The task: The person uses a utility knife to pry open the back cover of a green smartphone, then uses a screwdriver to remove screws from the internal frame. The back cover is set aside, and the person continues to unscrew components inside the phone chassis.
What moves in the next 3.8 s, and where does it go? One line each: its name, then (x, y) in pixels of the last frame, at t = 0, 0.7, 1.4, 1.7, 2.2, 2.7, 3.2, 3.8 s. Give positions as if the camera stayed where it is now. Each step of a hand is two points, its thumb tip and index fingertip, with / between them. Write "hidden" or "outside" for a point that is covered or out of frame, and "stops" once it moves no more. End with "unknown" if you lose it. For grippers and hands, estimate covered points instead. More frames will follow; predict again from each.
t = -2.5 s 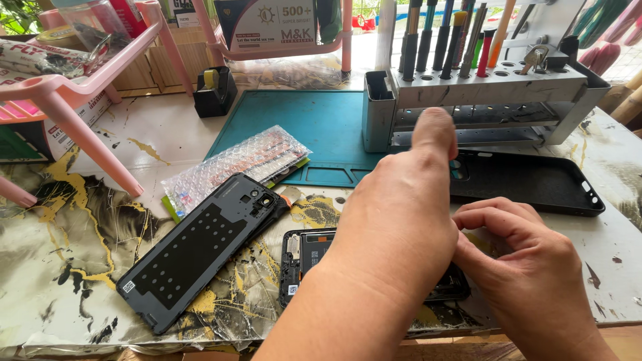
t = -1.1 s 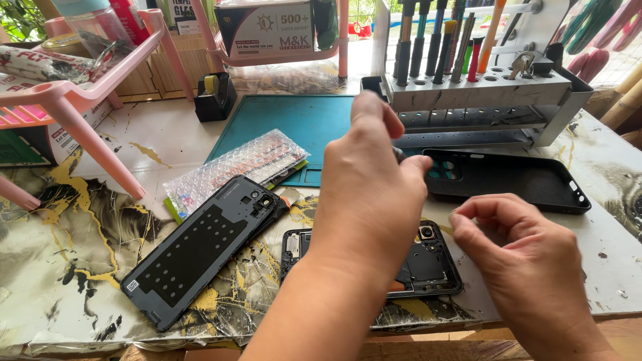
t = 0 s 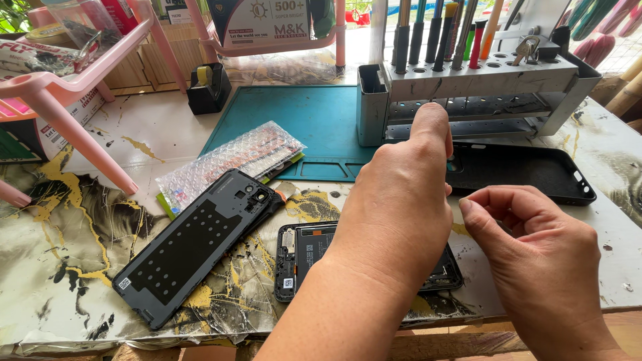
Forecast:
left hand: (438, 180)/(439, 149) (459, 179)/(456, 144) (459, 184)/(455, 142) (457, 176)/(448, 138) (448, 163)/(430, 135) (457, 178)/(458, 134) (435, 163)/(432, 121) (447, 191)/(446, 157)

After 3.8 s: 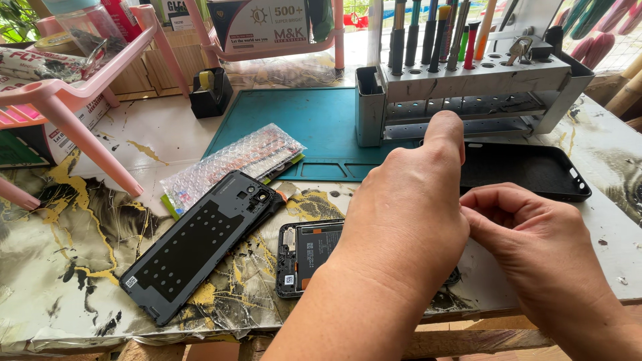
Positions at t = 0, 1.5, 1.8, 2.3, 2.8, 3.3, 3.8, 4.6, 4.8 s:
left hand: (446, 190)/(444, 157) (454, 200)/(445, 165) (459, 185)/(458, 164) (449, 180)/(432, 165) (456, 187)/(433, 168) (459, 192)/(459, 156) (460, 189)/(463, 164) (445, 192)/(433, 153) (442, 189)/(425, 155)

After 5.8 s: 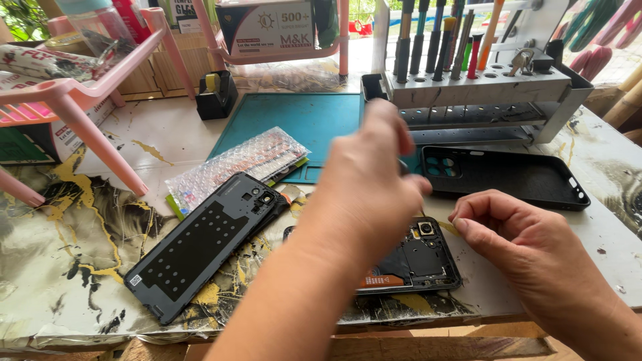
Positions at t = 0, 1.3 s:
left hand: (424, 178)/(397, 148) (449, 207)/(458, 177)
right hand: (464, 227)/(455, 225) (453, 235)/(449, 225)

